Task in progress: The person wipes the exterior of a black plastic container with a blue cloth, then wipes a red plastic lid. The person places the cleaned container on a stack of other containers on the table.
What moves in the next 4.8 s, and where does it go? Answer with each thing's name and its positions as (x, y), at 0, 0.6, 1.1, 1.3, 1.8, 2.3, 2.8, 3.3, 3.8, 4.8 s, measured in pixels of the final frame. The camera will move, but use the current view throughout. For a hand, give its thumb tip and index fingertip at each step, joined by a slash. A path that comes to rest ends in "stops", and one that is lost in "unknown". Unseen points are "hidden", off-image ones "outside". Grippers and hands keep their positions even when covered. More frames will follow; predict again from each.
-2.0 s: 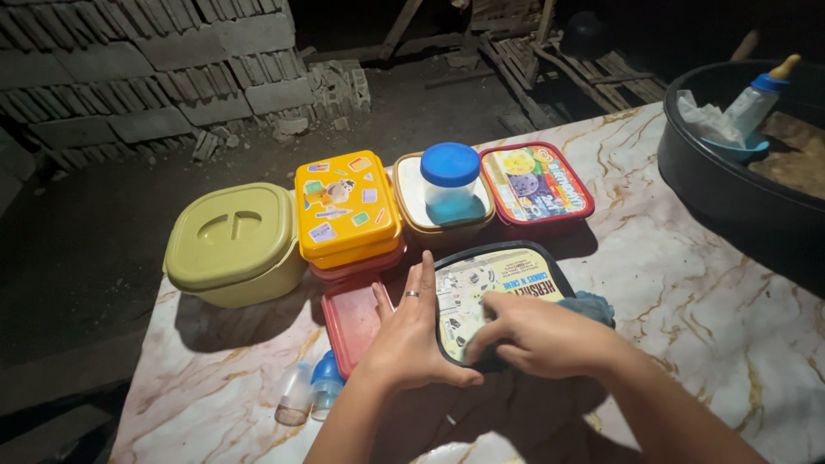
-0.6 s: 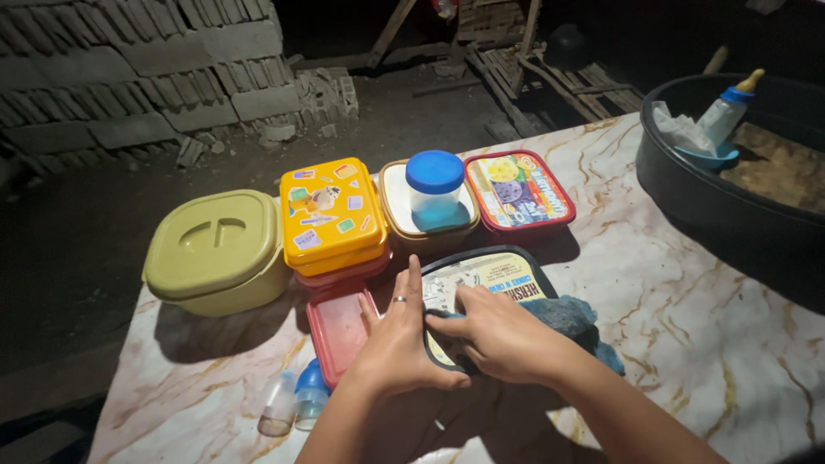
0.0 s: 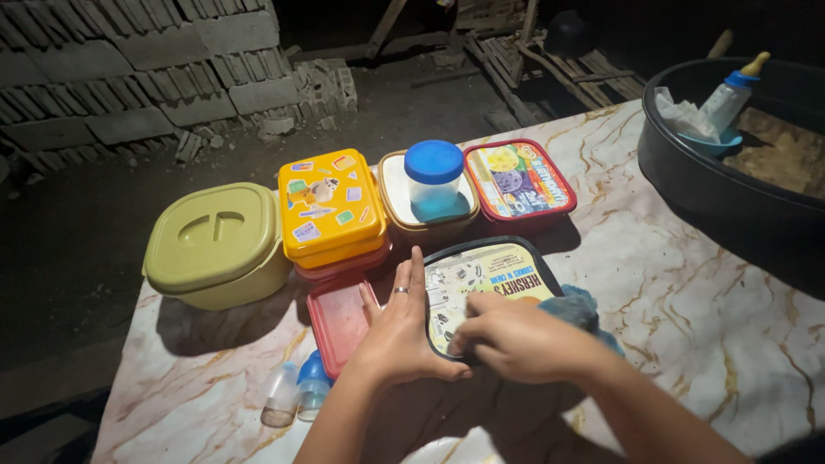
blue cloth: (574, 312) (572, 316) (574, 310) (567, 319) (523, 322) (570, 318) (549, 323) (561, 308) (588, 296) (590, 296)
right hand: (481, 352)/(463, 353) (457, 354)/(446, 332) (470, 355)/(472, 349) (443, 351)/(439, 339) (516, 346)/(508, 333) (449, 356)/(444, 347) (541, 326)/(528, 323) (557, 330)/(540, 325) (585, 324)/(562, 308) (605, 248)/(595, 232)

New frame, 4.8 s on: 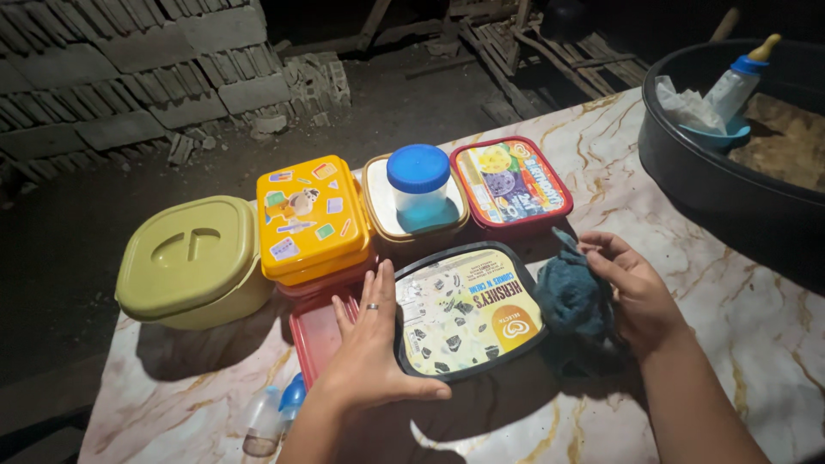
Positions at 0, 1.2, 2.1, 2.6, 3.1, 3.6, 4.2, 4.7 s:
black Hershey's ice cream tub: (467, 311) (454, 299) (475, 292) (450, 324) (453, 321) (449, 326) (457, 317) (461, 314)
blue cloth: (575, 307) (573, 329) (557, 333) (564, 324) (572, 319) (558, 320) (520, 328) (566, 354)
right hand: (589, 257)/(579, 238) (461, 339)/(450, 328) (422, 318)/(400, 299) (436, 284)/(428, 273) (433, 265)/(434, 257) (403, 280)/(399, 270) (455, 261)/(451, 252) (495, 299)/(502, 260)

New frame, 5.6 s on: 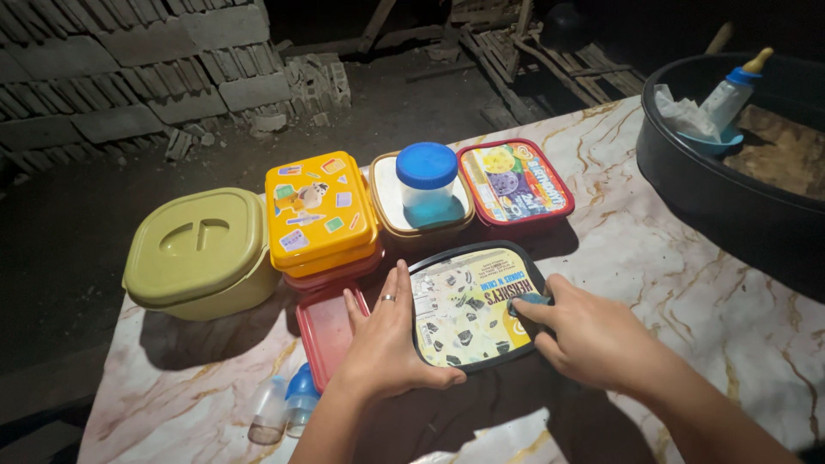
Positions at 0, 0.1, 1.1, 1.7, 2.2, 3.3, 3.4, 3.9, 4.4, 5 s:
black Hershey's ice cream tub: (477, 307) (477, 306) (478, 308) (482, 303) (485, 306) (482, 306) (480, 304) (483, 302) (493, 290) (490, 292)
blue cloth: (531, 307) (562, 357) (576, 337) (595, 358) (582, 334) (590, 348) (593, 347) (581, 361) (584, 345) (581, 342)
right hand: (540, 332)/(515, 301) (538, 318)/(521, 288) (536, 272)/(520, 260) (591, 326)/(558, 316) (538, 262)/(510, 246) (485, 361)/(485, 351) (487, 348)/(490, 339) (436, 367)/(441, 360) (428, 294)/(426, 285) (416, 305)/(405, 289)

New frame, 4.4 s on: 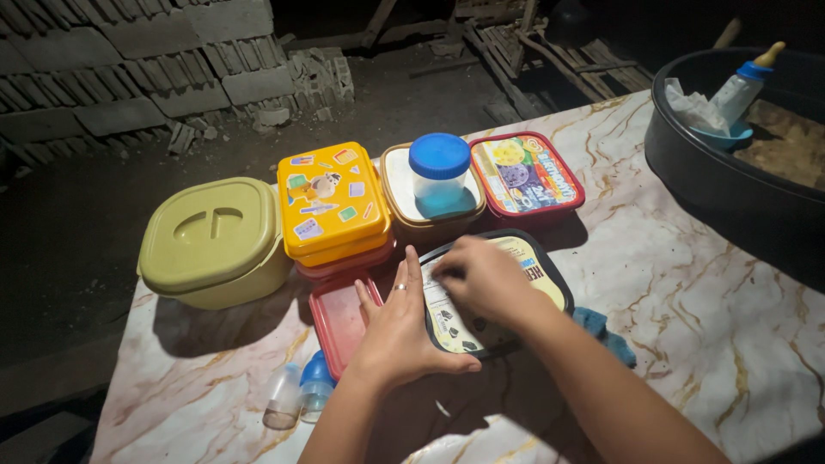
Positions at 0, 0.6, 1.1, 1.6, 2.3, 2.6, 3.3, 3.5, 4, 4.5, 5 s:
black Hershey's ice cream tub: (509, 277) (506, 279) (492, 271) (504, 269) (490, 290) (496, 287) (494, 291) (496, 285) (507, 273) (486, 289) (478, 288)
blue cloth: (599, 333) (596, 329) (586, 318) (591, 323) (526, 301) (600, 338) (604, 342) (603, 343) (602, 343) (543, 279) (615, 336)
left hand: (476, 376)/(400, 248) (474, 374)/(400, 252) (472, 371)/(399, 247) (471, 376)/(405, 249) (472, 375)/(404, 252) (471, 376)/(413, 256) (483, 369)/(472, 291) (479, 349)/(486, 294) (475, 342)/(474, 296) (472, 333)/(466, 283) (467, 329)/(464, 281)
right hand: (443, 281)/(441, 272) (432, 292)/(421, 276) (458, 335)/(444, 324) (443, 311)/(440, 304) (520, 339)/(510, 328) (494, 356)/(475, 338) (515, 360)/(498, 325) (511, 378)/(482, 335) (495, 345)/(468, 302) (546, 258)/(528, 237) (508, 268)/(496, 261)

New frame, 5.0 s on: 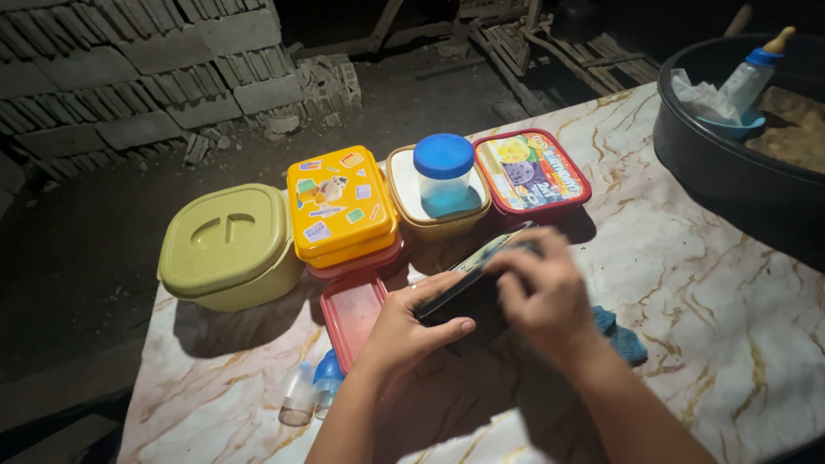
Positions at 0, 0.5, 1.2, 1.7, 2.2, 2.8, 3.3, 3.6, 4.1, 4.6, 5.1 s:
black Hershey's ice cream tub: (480, 289) (501, 267) (482, 277) (477, 277) (469, 283) (475, 282) (486, 271) (473, 284) (482, 290) (492, 292) (491, 293)
blue cloth: (616, 335) (595, 340) (591, 341) (589, 340) (609, 340) (550, 283) (574, 335) (605, 338) (619, 344) (563, 327) (525, 242)
left hand: (469, 330)/(466, 283) (460, 330)/(462, 285) (439, 302)/(445, 272) (440, 297)/(445, 270) (441, 297)/(446, 272) (434, 302)/(447, 273) (425, 303)/(445, 278) (432, 299)/(447, 271) (433, 294)/(449, 283) (437, 299)/(452, 282) (483, 330)/(436, 255)
right hand: (508, 268)/(496, 262) (459, 316)/(452, 303) (469, 342)/(454, 317) (478, 353)/(463, 332) (502, 282)/(482, 251) (574, 244)/(579, 211) (460, 339)/(440, 313) (511, 264)/(516, 229) (530, 261)/(527, 235) (539, 234)/(528, 212) (535, 264)/(531, 228)

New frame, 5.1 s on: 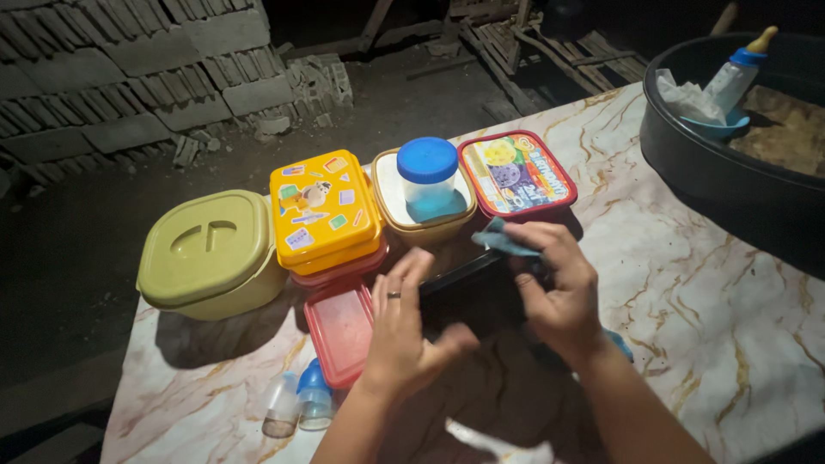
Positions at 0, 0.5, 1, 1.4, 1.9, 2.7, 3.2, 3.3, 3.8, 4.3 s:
black Hershey's ice cream tub: (477, 296) (465, 313) (467, 320) (485, 309) (470, 308) (465, 281) (463, 286) (458, 286) (465, 285) (464, 279)
blue cloth: (509, 245) (480, 259) (467, 271) (556, 298) (507, 254) (608, 352) (491, 264) (608, 348) (615, 351) (606, 345)
left hand: (470, 333)/(421, 259) (471, 341)/(433, 270) (466, 351)/(436, 271) (462, 341)/(434, 272) (459, 330)/(424, 269) (483, 327)/(413, 268) (485, 330)/(415, 272) (483, 331)/(414, 272) (480, 331)/(413, 272) (475, 332)/(405, 266)
right hand: (520, 266)/(514, 230) (496, 288)/(488, 268) (476, 304)/(467, 281) (547, 259)/(544, 245) (513, 278)/(509, 258) (515, 289)/(503, 268) (503, 280)/(494, 255) (487, 294)/(472, 265) (508, 267)/(505, 252) (534, 271)/(524, 264)

